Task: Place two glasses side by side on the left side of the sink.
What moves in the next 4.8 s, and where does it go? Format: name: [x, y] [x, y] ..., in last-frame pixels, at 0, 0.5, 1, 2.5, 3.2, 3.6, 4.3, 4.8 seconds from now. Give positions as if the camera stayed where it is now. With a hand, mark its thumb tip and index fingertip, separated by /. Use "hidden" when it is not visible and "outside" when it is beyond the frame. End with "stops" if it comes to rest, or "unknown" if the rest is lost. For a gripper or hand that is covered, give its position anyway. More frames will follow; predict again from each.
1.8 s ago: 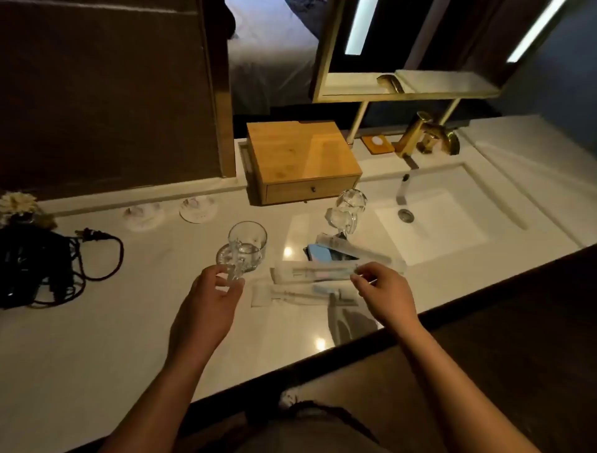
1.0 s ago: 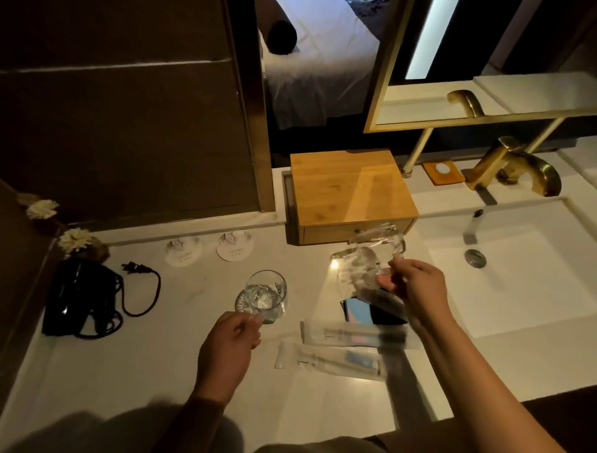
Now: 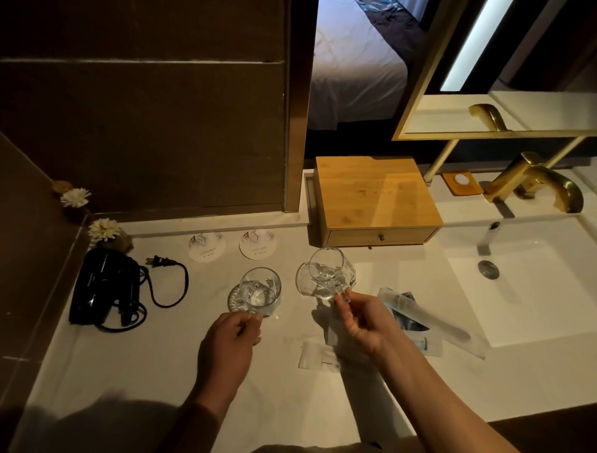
clear glass mug: [260, 292] [260, 292] [260, 291] [201, 234] stops
clear glass mug: [331, 272] [338, 269] [344, 268] [263, 225] [259, 227] stops
left hand: [257, 315]/[259, 320] [258, 315]/[259, 321] [258, 317]/[261, 320] [195, 250]/[199, 257] [195, 250]/[197, 249] stops
right hand: [340, 293]/[334, 292] [350, 292]/[342, 290] [355, 295]/[345, 296] [269, 241]/[273, 248] [261, 243]/[264, 250] [254, 246]/[258, 256] [254, 245]/[257, 256] [250, 245]/[252, 258]

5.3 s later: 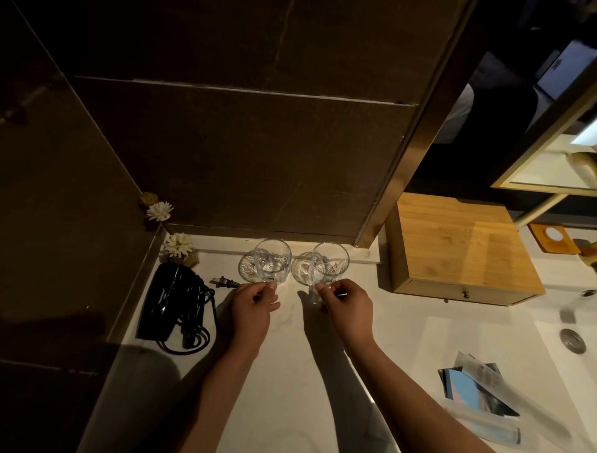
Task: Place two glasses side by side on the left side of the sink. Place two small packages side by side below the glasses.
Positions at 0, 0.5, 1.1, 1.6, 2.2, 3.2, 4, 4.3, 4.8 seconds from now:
small blue and pink box: [464, 389] [464, 389] [464, 389] [457, 373] [431, 365] [277, 346] [281, 329] [281, 328] [276, 330]
black sachet: [491, 396] [491, 396] [491, 396] [489, 380] [491, 371] [345, 331] [333, 343] [332, 340] [330, 339]
wrapped comb: [515, 399] [515, 399] [494, 376] hidden hidden [525, 378] stops
left hand: [271, 284]/[274, 282] [288, 348]/[290, 340] [488, 393]/[453, 360] [474, 386]/[443, 354] [440, 366]/[430, 339] [281, 327]/[276, 312] [290, 364]/[286, 336] [290, 366]/[290, 337] [275, 375]/[283, 347]
right hand: [320, 282]/[322, 295] [384, 324]/[382, 325] [514, 391]/[517, 377] [497, 389]/[480, 348] [500, 356]/[501, 347] [369, 323]/[365, 328] [341, 350]/[346, 349] [348, 361]/[350, 339] [340, 373]/[343, 346]

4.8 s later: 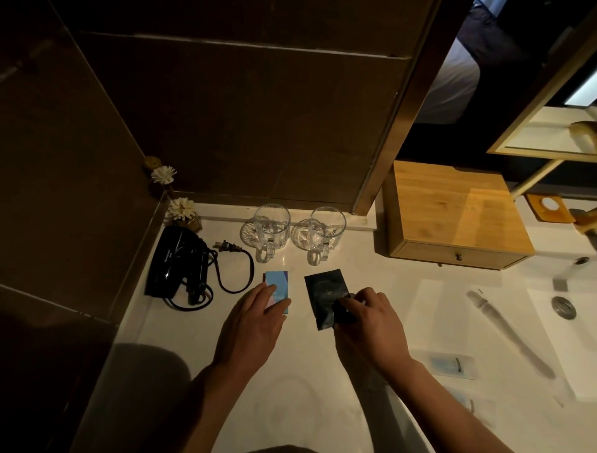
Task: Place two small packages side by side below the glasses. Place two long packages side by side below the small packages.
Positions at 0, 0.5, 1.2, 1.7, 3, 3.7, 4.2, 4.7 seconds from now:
black sachet: [327, 298] [322, 287] [320, 280] stops
long wrapped toothbrush: [431, 363] [431, 363] [431, 363] [431, 363] [431, 363] [415, 358] [358, 366] [238, 368]
long wrapped toothbrush: [452, 400] [452, 400] [452, 400] [452, 400] [452, 400] [494, 425] [524, 443] [342, 427]
left hand: [275, 330]/[283, 305] [282, 317]/[280, 292] [272, 299]/[272, 286] [265, 322]/[271, 296] [362, 389]/[370, 372] [412, 360]/[411, 356] [357, 378]/[359, 377] [232, 376]/[231, 375]
right hand: [336, 327]/[339, 304] [323, 313]/[330, 291] [320, 303]/[328, 283] [320, 304]/[327, 282] [447, 399]/[452, 376] [474, 418]/[479, 407] [476, 400]/[479, 398] [373, 373]/[372, 370]

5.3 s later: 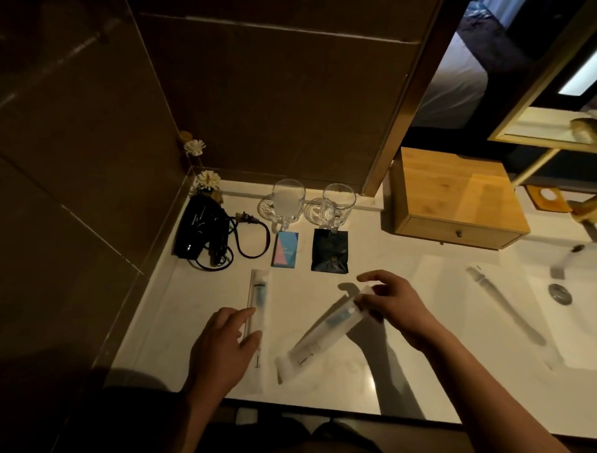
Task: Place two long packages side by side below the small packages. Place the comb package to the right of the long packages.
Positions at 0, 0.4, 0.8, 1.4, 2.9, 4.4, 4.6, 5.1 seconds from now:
long wrapped toothbrush: [256, 322] [259, 329] [256, 328] [256, 331] [263, 332] [269, 332] stops
long wrapped toothbrush: [325, 334] [309, 337] [315, 342] [327, 356] [310, 338] stops
left hand: [259, 335]/[254, 311] [257, 346]/[253, 320] [257, 343]/[251, 316] [252, 346]/[251, 322] [264, 323]/[263, 296] [260, 305]/[258, 290] [261, 306]/[262, 294] [250, 304]/[256, 291]
right hand: [360, 299]/[359, 282] [332, 305]/[343, 292] [327, 313]/[337, 293] [330, 333]/[327, 311] [310, 317]/[317, 310] [378, 312]/[385, 307] [454, 312]/[461, 301] [506, 312]/[514, 314]

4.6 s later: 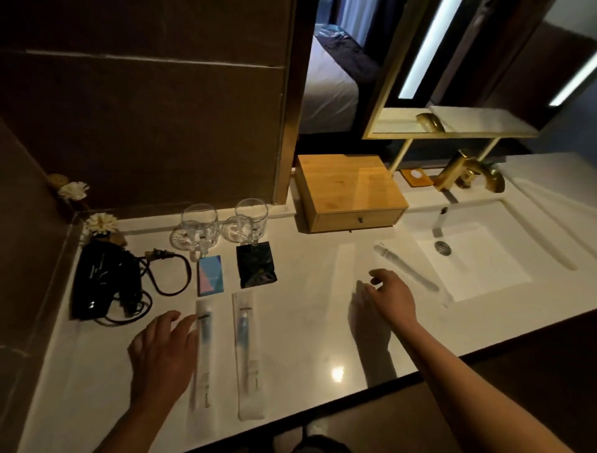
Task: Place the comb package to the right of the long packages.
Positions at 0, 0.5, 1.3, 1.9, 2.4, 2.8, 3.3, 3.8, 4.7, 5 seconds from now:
wrapped comb: [409, 270] [399, 262] [378, 291] [298, 331] [294, 319] [294, 319] [297, 329] [297, 332] [285, 337] [286, 338]
left hand: [190, 338]/[188, 327] [176, 341]/[181, 325] [176, 339]/[178, 327] [189, 358]/[184, 325] [214, 398]/[217, 344] [203, 391]/[204, 345] [205, 408]/[211, 358] [184, 358]/[184, 335] [187, 361]/[188, 340] [187, 362]/[187, 340]
right hand: [365, 284]/[369, 273] [402, 272]/[408, 271] [372, 282]/[386, 267] [300, 317]/[302, 309] [243, 355]/[236, 337] [245, 347]/[242, 327] [294, 334]/[294, 315] [297, 325]/[294, 317] [284, 332]/[281, 327] [290, 324]/[292, 312]

